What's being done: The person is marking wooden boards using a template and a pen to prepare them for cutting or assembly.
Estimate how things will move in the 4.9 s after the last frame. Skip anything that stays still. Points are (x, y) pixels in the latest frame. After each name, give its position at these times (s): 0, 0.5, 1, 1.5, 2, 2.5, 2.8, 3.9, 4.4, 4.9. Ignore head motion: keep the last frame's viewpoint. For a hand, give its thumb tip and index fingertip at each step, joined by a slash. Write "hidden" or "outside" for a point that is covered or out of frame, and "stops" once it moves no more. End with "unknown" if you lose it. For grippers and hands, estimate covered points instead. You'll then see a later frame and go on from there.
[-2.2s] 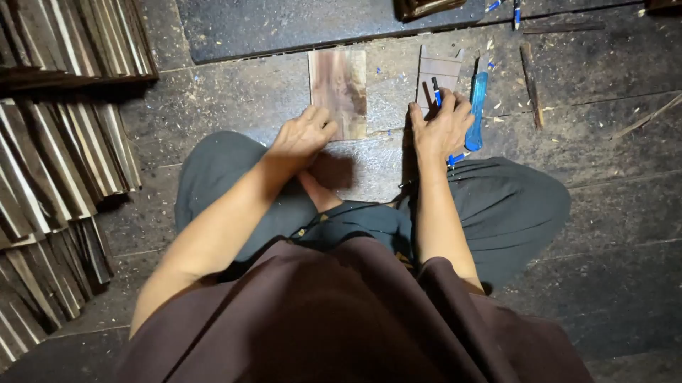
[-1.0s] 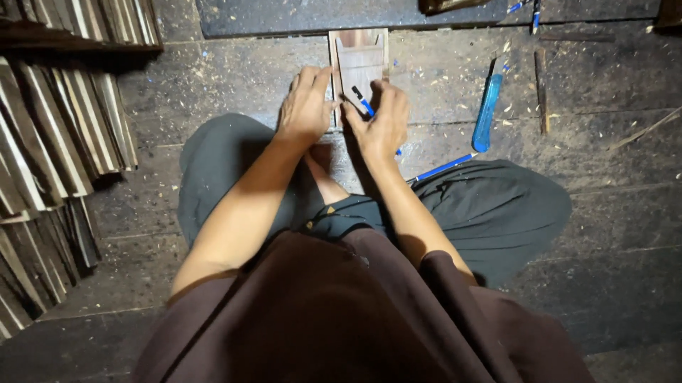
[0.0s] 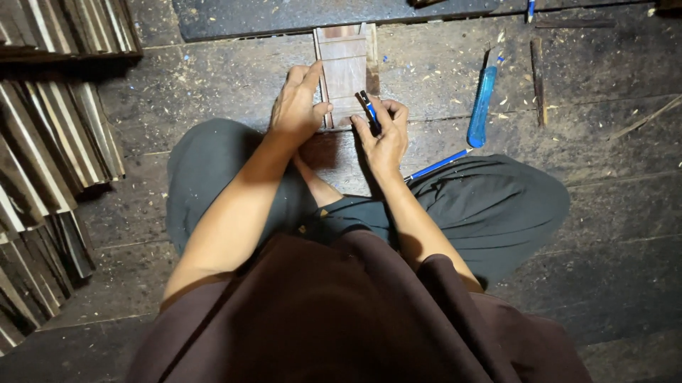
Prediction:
blue pen with black end: (370, 111) (369, 110) (367, 111) (368, 112) (367, 110) (365, 113) (366, 112) (366, 113) (364, 113) (398, 113)
right hand: (355, 120)/(369, 98) (354, 120)/(368, 96) (356, 120)/(365, 97) (357, 121)/(367, 99) (354, 121)/(365, 97) (353, 122)/(366, 101) (355, 122)/(365, 100) (356, 122)/(366, 101) (354, 123)/(365, 101) (377, 114)/(389, 101)

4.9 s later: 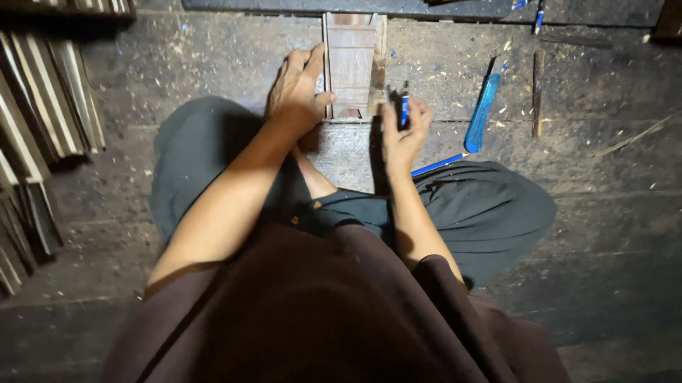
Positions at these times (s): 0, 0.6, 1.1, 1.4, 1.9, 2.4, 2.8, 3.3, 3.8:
tapered notched wooden template: (350, 66) (332, 71) (405, 74) (407, 73) stops
blue pen with black end: (405, 109) (351, 119) (405, 108) (405, 107) (413, 102) (382, 110) (421, 100) (414, 102) (410, 107)
left hand: (326, 97)/(324, 45) (307, 90)/(309, 68) (307, 95)/(311, 64) (309, 98)/(310, 63) (311, 104)/(318, 59) (314, 105)/(318, 61) (330, 109)/(319, 58) (331, 111)/(319, 61) (311, 82)/(317, 54)
right hand: (385, 108)/(397, 95) (313, 117)/(343, 83) (382, 109)/(409, 92) (390, 101)/(411, 90) (383, 101)/(418, 89) (377, 106)/(384, 89) (402, 101)/(424, 86) (380, 105)/(420, 87) (389, 109)/(427, 83)

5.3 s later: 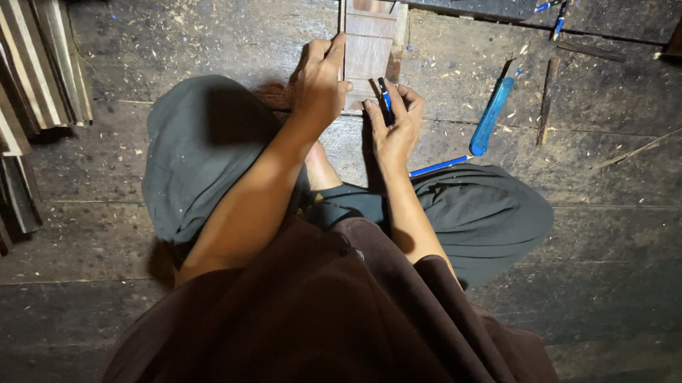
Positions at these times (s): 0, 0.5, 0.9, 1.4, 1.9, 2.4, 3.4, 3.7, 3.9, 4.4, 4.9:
blue pen with black end: (386, 100) (384, 99) (387, 102) (461, 122) (451, 117) (449, 104) (405, 125) (422, 126) (428, 100) (428, 82) (420, 109)
left hand: (336, 83)/(343, 37) (335, 83)/(340, 36) (336, 85)/(338, 38) (362, 90)/(366, 53) (358, 89)/(366, 59) (367, 100)/(370, 60) (364, 100)/(370, 61) (365, 103)/(369, 63) (365, 103)/(369, 62) (373, 94)/(371, 61) (364, 100)/(367, 63)
right hand: (367, 105)/(384, 83) (365, 105)/(383, 82) (361, 106)/(386, 80) (480, 105)/(456, 94) (467, 95)/(439, 92) (464, 85)/(436, 88) (398, 121)/(398, 108) (411, 115)/(415, 108) (417, 86)/(419, 80) (420, 70)/(413, 75) (410, 95)/(403, 103)

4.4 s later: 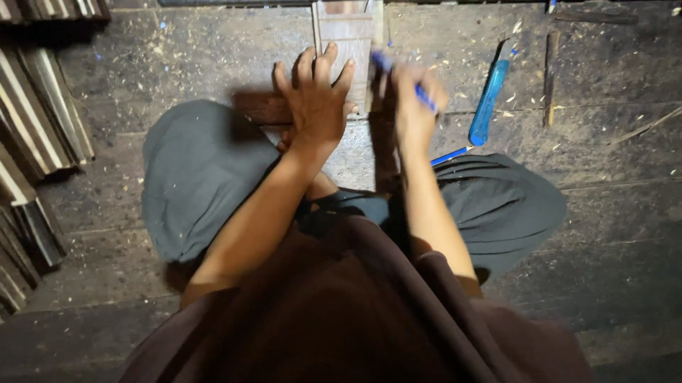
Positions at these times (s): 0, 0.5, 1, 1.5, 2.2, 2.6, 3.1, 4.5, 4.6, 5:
tapered notched wooden template: (346, 53) (344, 53) (344, 54) (346, 60) (346, 56) (348, 50) (347, 55) (351, 73) (353, 72) (362, 60)
blue pen with black end: (410, 84) (403, 113) (387, 158) (409, 51) (411, 47) (416, 41) (399, 120) (341, 148) (336, 136) (324, 108)
left hand: (357, 98)/(352, 65) (350, 104)/(349, 67) (349, 104)/(349, 68) (350, 111)/(349, 70) (351, 106)/(350, 67) (351, 101)/(350, 61) (353, 105)/(351, 67) (347, 44)/outside (345, 31)/outside (349, 35)/outside
right hand: (401, 73)/(395, 78) (392, 100)/(386, 108) (379, 153)/(372, 156) (397, 37)/(395, 35) (401, 30)/(396, 42) (402, 20)/(406, 42) (388, 106)/(388, 110) (331, 144)/(331, 131) (328, 133)/(326, 113) (324, 67)/(332, 66)

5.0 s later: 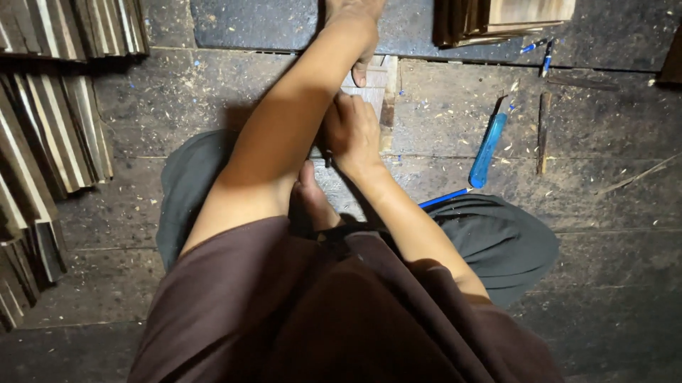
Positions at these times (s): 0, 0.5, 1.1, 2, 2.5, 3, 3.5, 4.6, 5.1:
tapered notched wooden template: (365, 100) (363, 104) (361, 101) (361, 106) (362, 99) (351, 101) (345, 102) stops
blue pen with black end: (329, 144) (338, 127) (335, 118) (333, 141) (350, 201) (438, 144) (389, 98) (380, 92) (385, 68)
left hand: (354, 78)/(362, 36) (359, 75)/(358, 16) (350, 53)/(370, 5) (359, 82)/outside (349, 59)/outside (349, 120)/(357, 108) (346, 134)/(358, 116) (331, 148)/(358, 121) (351, 150)/(355, 123)
right hand: (330, 108)/(337, 107) (329, 121)/(330, 114) (326, 120)/(326, 111) (324, 142)/(325, 121) (349, 205)/(341, 191) (420, 131)/(424, 130) (372, 88)/(377, 83) (360, 85)/(364, 81) (361, 71)/(363, 74)

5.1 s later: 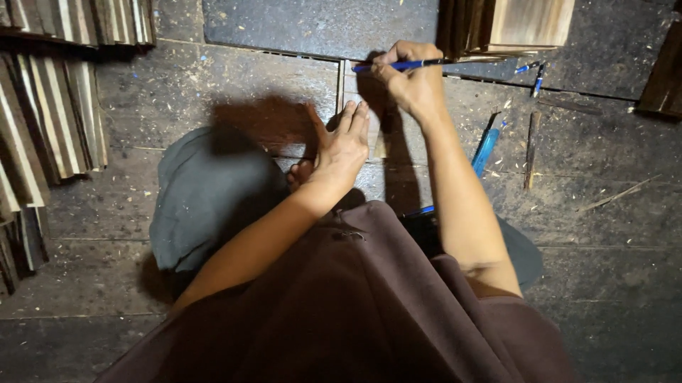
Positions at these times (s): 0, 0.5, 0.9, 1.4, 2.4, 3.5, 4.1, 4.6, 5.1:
tapered notched wooden template: (360, 100) (360, 95) (371, 115) (373, 110) (376, 107) (376, 106) (379, 94) (387, 92) (392, 100)
blue pen with black end: (403, 65) (392, 66) (429, 182) (381, 203) (403, 197) (433, 162) (407, 140) (396, 138) (403, 152)
left hand: (363, 145)/(368, 119) (359, 142)/(367, 117) (368, 131)/(372, 113) (363, 134)/(372, 119) (371, 134)/(372, 118) (366, 129)/(373, 117) (372, 126)/(373, 110) (380, 114)/(382, 101) (384, 101)/(388, 92)
right hand: (379, 67)/(381, 70) (399, 70)/(387, 57) (420, 173)/(424, 179) (371, 194)/(372, 190) (405, 191)/(404, 174) (421, 154)/(423, 144) (375, 143)/(401, 119) (373, 136)/(397, 120) (409, 137)/(408, 155)

